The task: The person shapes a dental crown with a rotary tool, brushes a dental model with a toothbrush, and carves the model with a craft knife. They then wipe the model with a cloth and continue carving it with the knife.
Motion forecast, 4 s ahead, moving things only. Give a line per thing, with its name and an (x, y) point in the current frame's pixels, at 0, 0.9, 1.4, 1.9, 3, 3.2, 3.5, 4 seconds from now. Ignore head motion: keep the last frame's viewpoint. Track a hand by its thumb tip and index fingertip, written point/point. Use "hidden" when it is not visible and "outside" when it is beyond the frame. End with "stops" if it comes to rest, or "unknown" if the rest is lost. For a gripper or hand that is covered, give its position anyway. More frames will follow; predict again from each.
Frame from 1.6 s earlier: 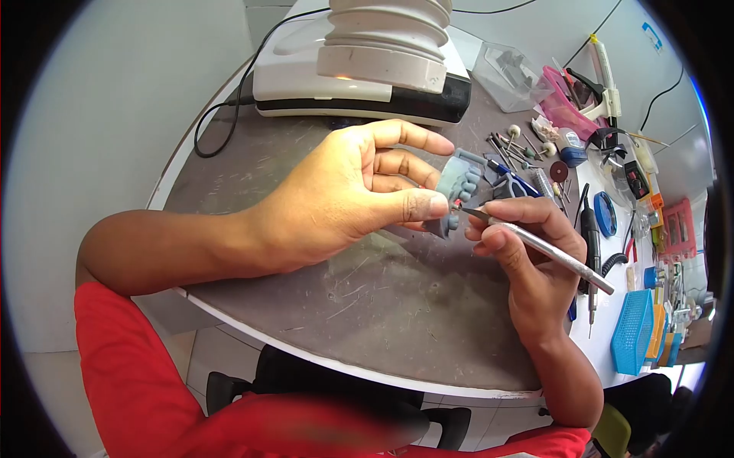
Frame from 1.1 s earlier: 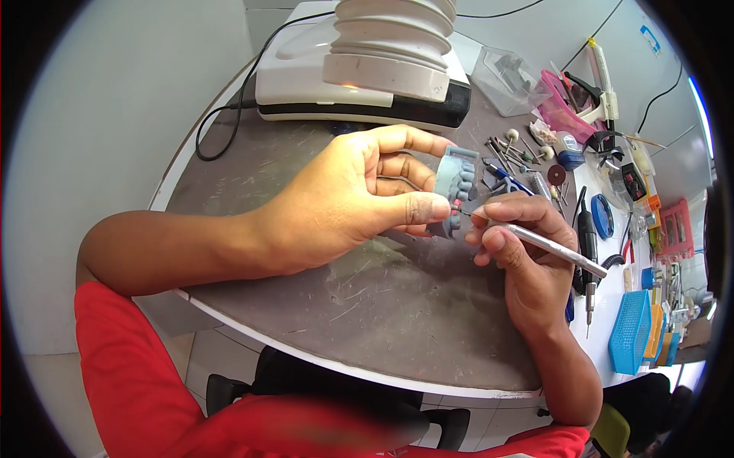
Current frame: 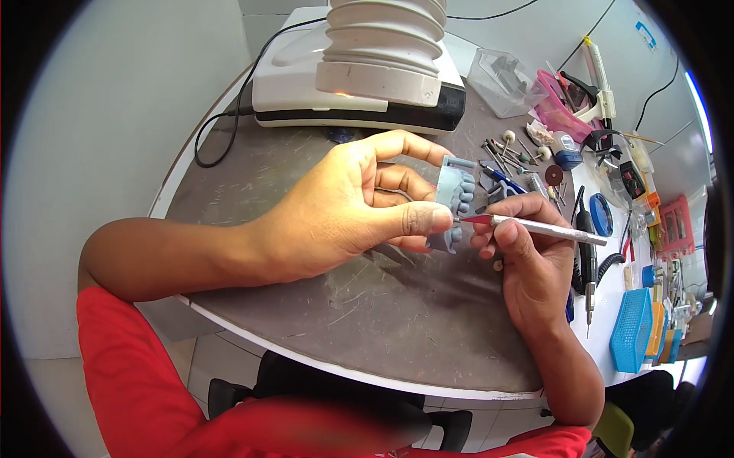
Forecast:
gray dental model: (454, 199) (430, 179) (427, 181) (426, 189) (425, 187) (425, 186) (436, 188) (446, 203)
silver craft knife: (536, 228) (541, 249) (529, 298) (524, 286) (521, 289) (522, 290) (532, 280) (557, 264)
left hand: (447, 217)/(445, 163) (438, 196)/(427, 156) (438, 206)/(420, 168) (442, 219)/(422, 176) (445, 215)/(432, 176) (449, 214)/(433, 177) (443, 212)/(436, 168) (447, 223)/(462, 159)
right hand: (501, 223)/(493, 211) (516, 207)/(497, 194) (511, 259)/(509, 234) (503, 253)/(503, 242) (505, 258)/(501, 245) (503, 255)/(503, 244) (512, 248)/(513, 230) (493, 248)/(508, 227)

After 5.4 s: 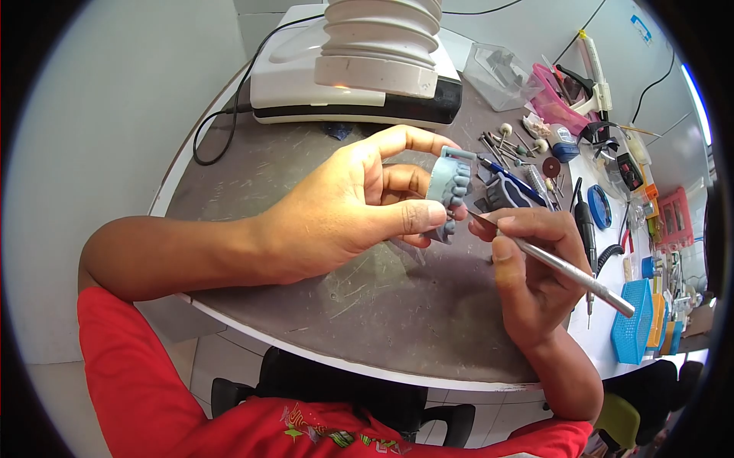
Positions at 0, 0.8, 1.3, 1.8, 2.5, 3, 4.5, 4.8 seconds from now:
gray dental model: (448, 191) (449, 192) (451, 194) (452, 196) (448, 199) (441, 227) (404, 262) (404, 262)
silver craft knife: (550, 261) (551, 238) (543, 244) (542, 245) (542, 231) (559, 214) (577, 210) (572, 210)
left hand: (447, 216)/(454, 153) (449, 210)/(451, 157) (447, 211)/(452, 160) (449, 214)/(453, 163) (446, 217)/(452, 163) (432, 247)/(434, 201) outside outside
right hand: (494, 241)/(505, 222) (506, 233)/(510, 212) (496, 241)/(500, 221) (496, 243)/(497, 221) (480, 236)/(476, 216) (508, 219)/(494, 220) (529, 209)/(512, 203) (522, 210)/(505, 205)

